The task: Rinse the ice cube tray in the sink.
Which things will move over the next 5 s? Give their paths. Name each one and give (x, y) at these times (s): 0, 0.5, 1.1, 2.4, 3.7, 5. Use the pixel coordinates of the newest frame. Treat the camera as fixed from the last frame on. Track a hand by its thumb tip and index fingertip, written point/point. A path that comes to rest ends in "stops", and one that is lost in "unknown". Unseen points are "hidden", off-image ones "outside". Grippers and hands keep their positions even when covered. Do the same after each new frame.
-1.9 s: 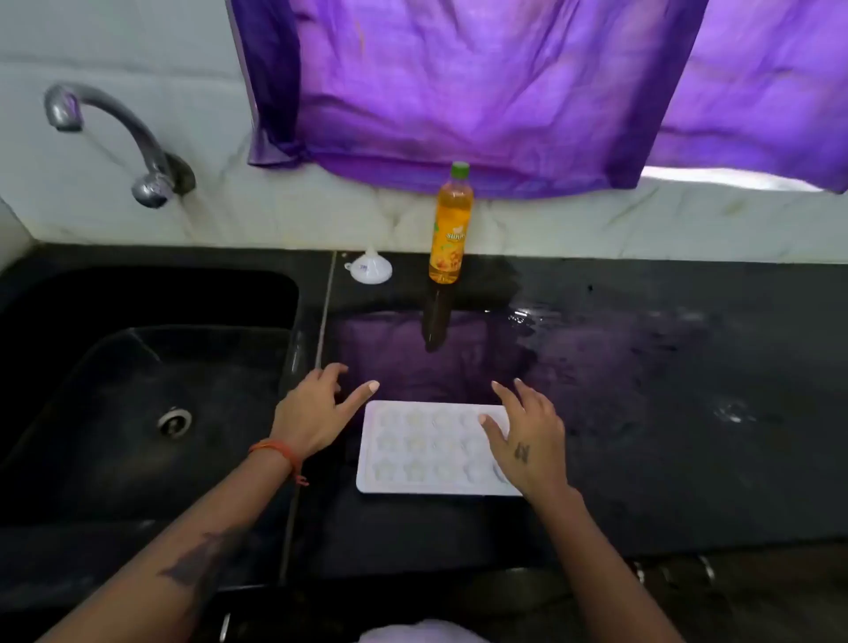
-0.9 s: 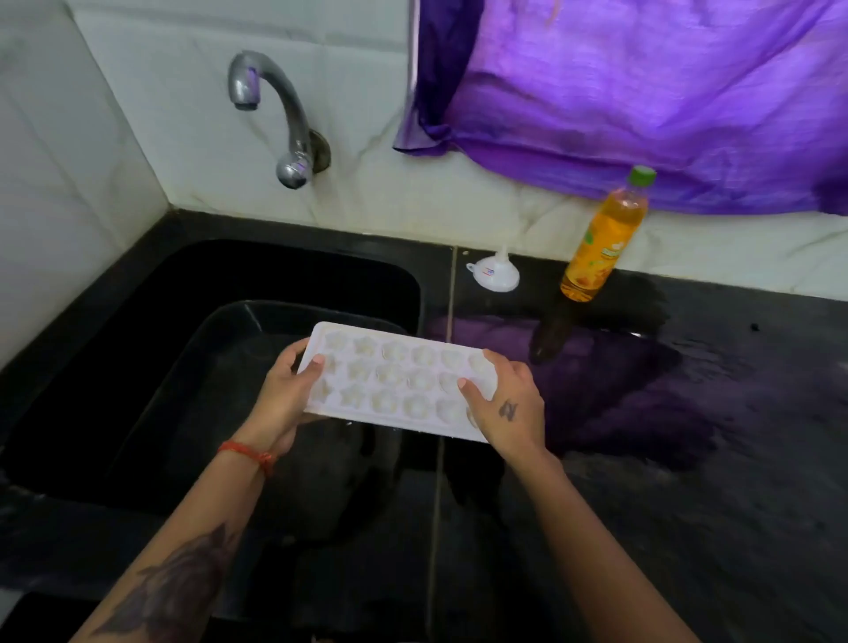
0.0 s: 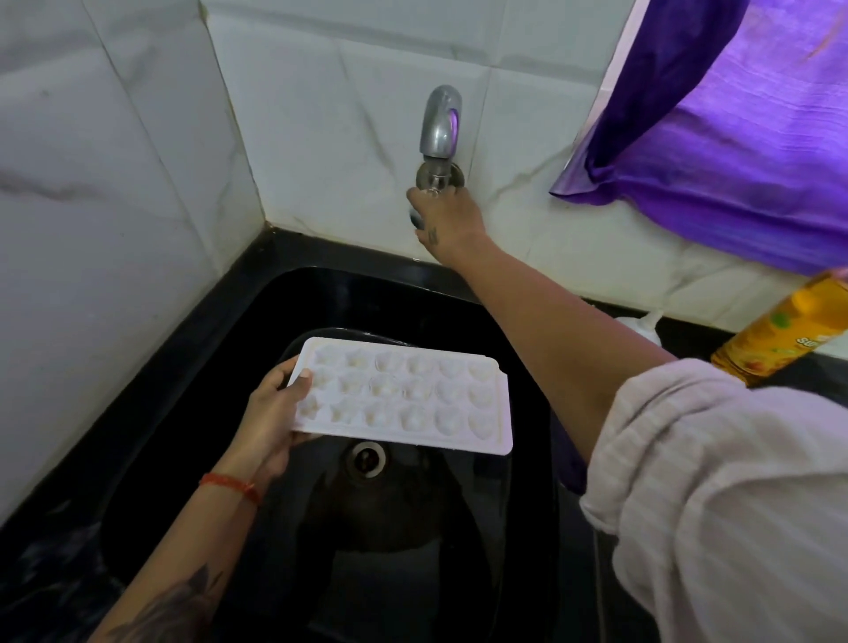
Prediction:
white ice cube tray: (400, 395) (389, 413) (409, 379) (470, 345) (448, 345) (428, 338)
left hand: (308, 369)/(314, 356) (297, 378)/(303, 359) (329, 355)/(340, 321) (396, 329)/(397, 329) (339, 325)/(376, 345) (336, 330)/(351, 315)
right hand: (427, 221)/(422, 206) (476, 318)/(496, 367) (493, 410)/(473, 410) (546, 407)/(551, 371) (556, 331)/(532, 348) (514, 337)/(516, 308)

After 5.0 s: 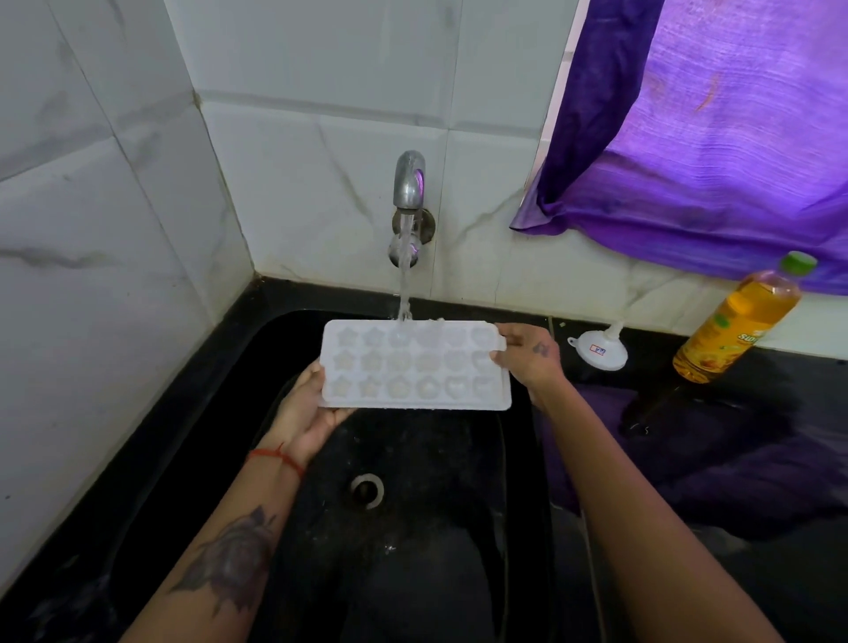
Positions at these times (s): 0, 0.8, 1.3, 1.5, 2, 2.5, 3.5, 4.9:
white ice cube tray: (415, 365) (378, 388) (366, 393) (374, 393) (381, 391) (423, 397) (466, 443) (396, 480)
left hand: (330, 365)/(342, 350) (293, 391)/(302, 377) (279, 393)/(288, 379) (287, 392)/(296, 378) (291, 392)/(302, 378) (349, 441)/(361, 434) (378, 499)/(379, 459) (327, 519)/(300, 460)
right hand: (493, 356)/(492, 331) (451, 370)/(451, 353) (385, 231)/(412, 251) (397, 242)/(399, 254) (418, 322)/(442, 335) (472, 364)/(477, 368) (546, 441)/(515, 414) (521, 502)/(487, 472)

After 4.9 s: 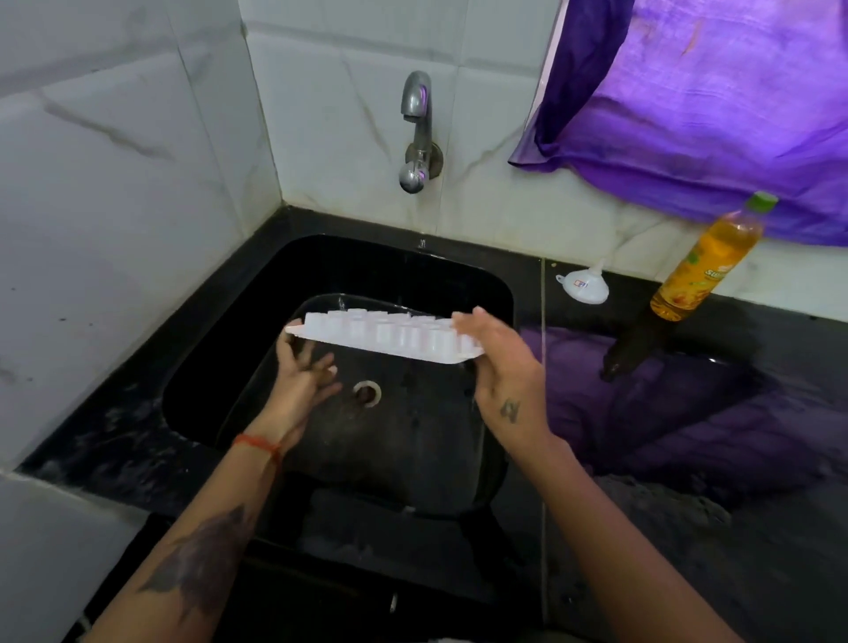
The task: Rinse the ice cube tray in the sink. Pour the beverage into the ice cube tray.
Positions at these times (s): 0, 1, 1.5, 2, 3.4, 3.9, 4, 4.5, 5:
white ice cube tray: (386, 335) (696, 486) (696, 497) stops
orange beverage bottle: (708, 261) (708, 261) (708, 261) (707, 263) (797, 379) (797, 380) (795, 382) (796, 382) (802, 380)
green bottle cap: (762, 202) (762, 202) (762, 202) (762, 202) outside outside outside outside outside
left hand: (329, 377)/(312, 327) (616, 468)/(599, 435) (649, 407)/(626, 380) (661, 396)/(628, 346) (825, 406)/(809, 343) outside/(824, 323) outside/(822, 324) stops
right hand: (480, 350)/(455, 322) (790, 522)/(782, 509) (787, 469)/(783, 461) (703, 262)/(758, 236) (847, 362)/outside outside outside outside/(839, 300) outside/(842, 283)

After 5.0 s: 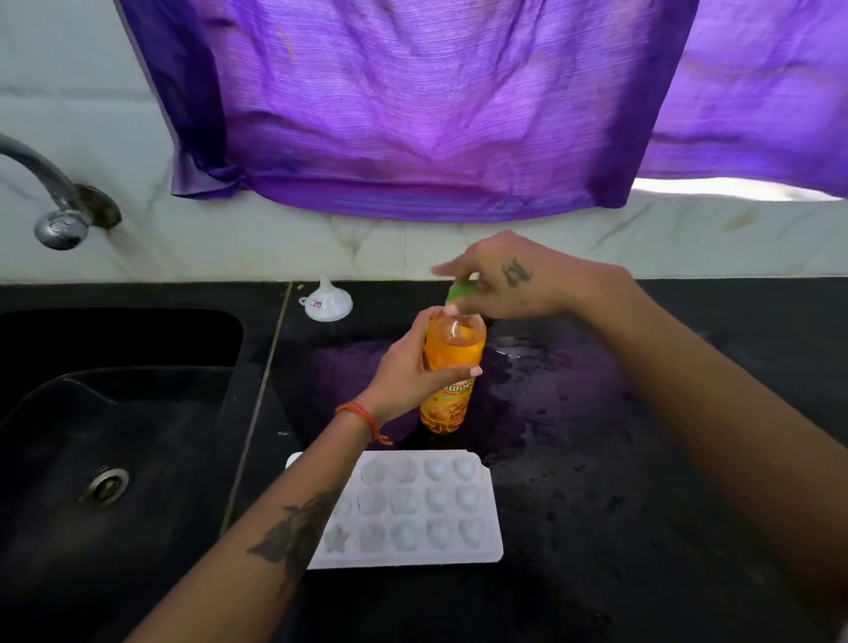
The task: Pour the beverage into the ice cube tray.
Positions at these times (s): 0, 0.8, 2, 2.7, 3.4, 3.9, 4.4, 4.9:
green bottle cap: (462, 290) (461, 296) (514, 403) hidden hidden (499, 431) stops
small white funnel: (326, 302) (326, 302) (326, 302) (335, 299) (350, 334) (365, 474) (312, 422) (312, 440)
left hand: (479, 367)/(452, 307) (477, 368)/(452, 311) (472, 371)/(439, 321) (342, 302)/(322, 261) (325, 319)/(323, 314) (339, 453)/(353, 453) (271, 442)/(276, 450) (277, 454)/(265, 467)
right hand: (442, 301)/(433, 270) (452, 306)/(425, 288) (495, 418)/(501, 396) (423, 368)/(473, 299) (420, 385)/(491, 325) (374, 464)/(375, 457) (334, 446)/(325, 434) (321, 456)/(322, 450)

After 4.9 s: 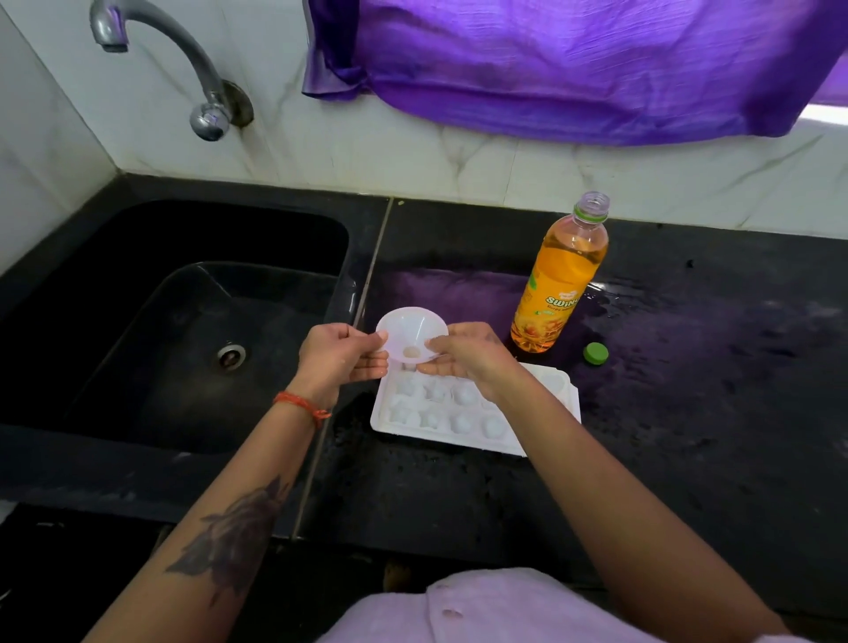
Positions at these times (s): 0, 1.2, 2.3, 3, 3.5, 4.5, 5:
orange beverage bottle: (558, 277) (551, 268) (509, 307) (502, 304) (530, 312) (542, 314) (575, 325)
small white funnel: (411, 337) (410, 335) (405, 328) (406, 322) (440, 332) (447, 325) (474, 338)
left hand: (389, 335)/(378, 345) (381, 337)/(373, 344) (374, 332)/(369, 338) (372, 326)/(368, 331) (407, 333)/(402, 339) (412, 327)/(410, 332) (439, 339)/(436, 341)
right hand: (424, 346)/(423, 344) (514, 279)/(564, 232) (484, 327)/(485, 273) (485, 334)/(491, 274) (511, 338)/(517, 276) (525, 342)/(534, 278) (560, 344)/(560, 287)

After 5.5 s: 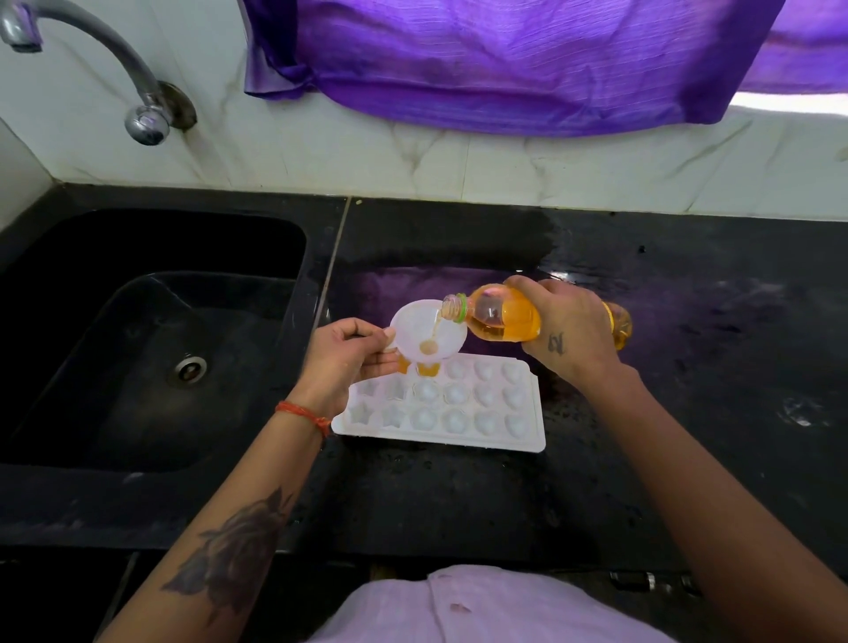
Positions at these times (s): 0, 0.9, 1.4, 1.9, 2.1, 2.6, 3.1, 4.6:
orange beverage bottle: (529, 316) (564, 323) (564, 322) (572, 317) (583, 320) (598, 324) (597, 323) (609, 321)
small white funnel: (428, 331) (464, 335) (463, 333) (475, 329) (488, 333) (496, 338) (500, 331) (499, 327)
left hand: (394, 334)/(392, 338) (431, 335)/(427, 339) (429, 333)/(427, 337) (438, 329)/(437, 333) (453, 333)/(449, 337) (463, 337)/(459, 341) (465, 330)/(462, 334) (458, 329)/(456, 335)
right hand: (514, 337)/(513, 279) (550, 338)/(548, 284) (549, 336)/(546, 283) (552, 335)/(562, 280) (565, 336)/(570, 279) (589, 339)/(583, 286) (580, 340)/(588, 282) (587, 361)/(600, 287)

